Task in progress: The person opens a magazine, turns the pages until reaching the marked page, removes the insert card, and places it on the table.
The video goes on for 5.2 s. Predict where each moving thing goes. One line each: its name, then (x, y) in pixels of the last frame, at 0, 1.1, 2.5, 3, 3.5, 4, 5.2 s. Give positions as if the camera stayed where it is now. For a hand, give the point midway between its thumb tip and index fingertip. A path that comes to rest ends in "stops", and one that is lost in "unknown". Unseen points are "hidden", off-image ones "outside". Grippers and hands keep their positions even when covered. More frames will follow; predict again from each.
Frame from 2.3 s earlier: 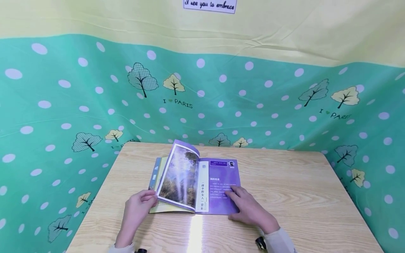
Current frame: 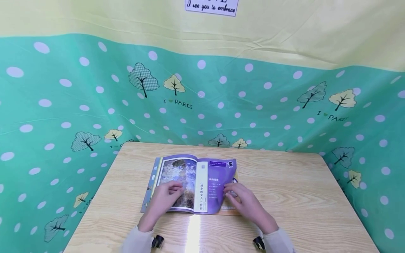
left hand: (180, 189) (198, 193) (145, 201) (143, 205) (142, 203) (153, 194) (203, 191)
right hand: (223, 196) (215, 197) (222, 208) (225, 208) (227, 204) (233, 193) (215, 197)

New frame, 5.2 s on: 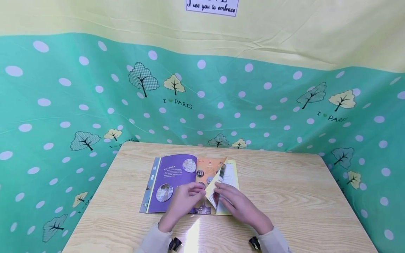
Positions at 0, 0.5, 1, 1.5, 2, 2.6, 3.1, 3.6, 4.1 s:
left hand: (202, 191) (200, 191) (172, 191) (149, 200) (143, 205) (142, 206) (146, 198) (170, 188) (191, 187)
right hand: (215, 197) (216, 196) (221, 199) (224, 206) (224, 207) (228, 206) (232, 193) (228, 194) (218, 194)

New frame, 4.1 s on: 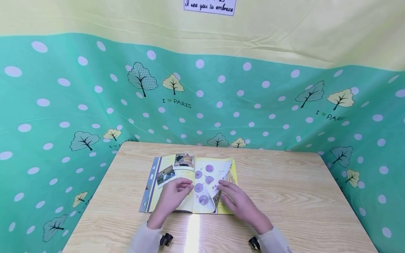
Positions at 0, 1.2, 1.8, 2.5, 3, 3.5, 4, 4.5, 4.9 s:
left hand: (190, 186) (193, 190) (167, 191) (144, 201) (143, 203) (145, 199) (163, 191) (186, 188) (198, 191)
right hand: (218, 193) (215, 195) (219, 199) (222, 205) (225, 206) (230, 196) (229, 195) (219, 194) (212, 196)

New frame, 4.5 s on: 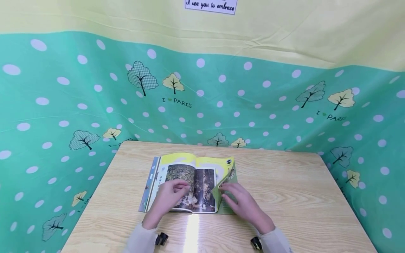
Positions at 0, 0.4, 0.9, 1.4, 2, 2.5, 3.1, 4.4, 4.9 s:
left hand: (186, 188) (198, 190) (197, 191) (172, 192) (149, 198) (143, 203) (143, 204) (160, 191) (180, 186)
right hand: (219, 194) (212, 196) (211, 196) (218, 196) (220, 202) (221, 205) (223, 206) (228, 194) (223, 190)

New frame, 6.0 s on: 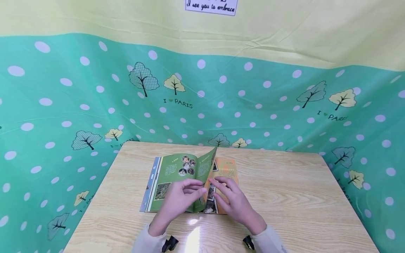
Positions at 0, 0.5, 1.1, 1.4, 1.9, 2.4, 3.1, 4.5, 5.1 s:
left hand: (202, 188) (193, 188) (147, 194) (143, 200) (144, 202) (147, 198) (163, 190) (199, 190) (161, 194)
right hand: (210, 189) (212, 191) (218, 204) (218, 207) (221, 205) (227, 200) (227, 193) (214, 196) (217, 205)

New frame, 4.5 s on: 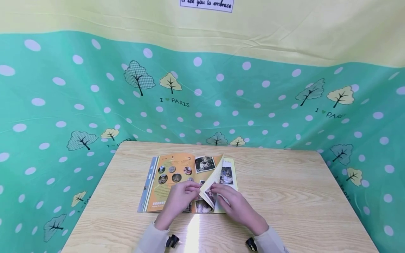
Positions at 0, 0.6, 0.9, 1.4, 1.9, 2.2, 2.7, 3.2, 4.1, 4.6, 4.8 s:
left hand: (197, 190) (159, 195) (145, 198) (140, 201) (140, 202) (142, 199) (161, 190) (190, 188) (192, 187) (165, 190) (158, 193)
right hand: (212, 196) (215, 205) (215, 205) (217, 206) (224, 200) (230, 193) (224, 194) (217, 195) (215, 196) (213, 201) (214, 205)

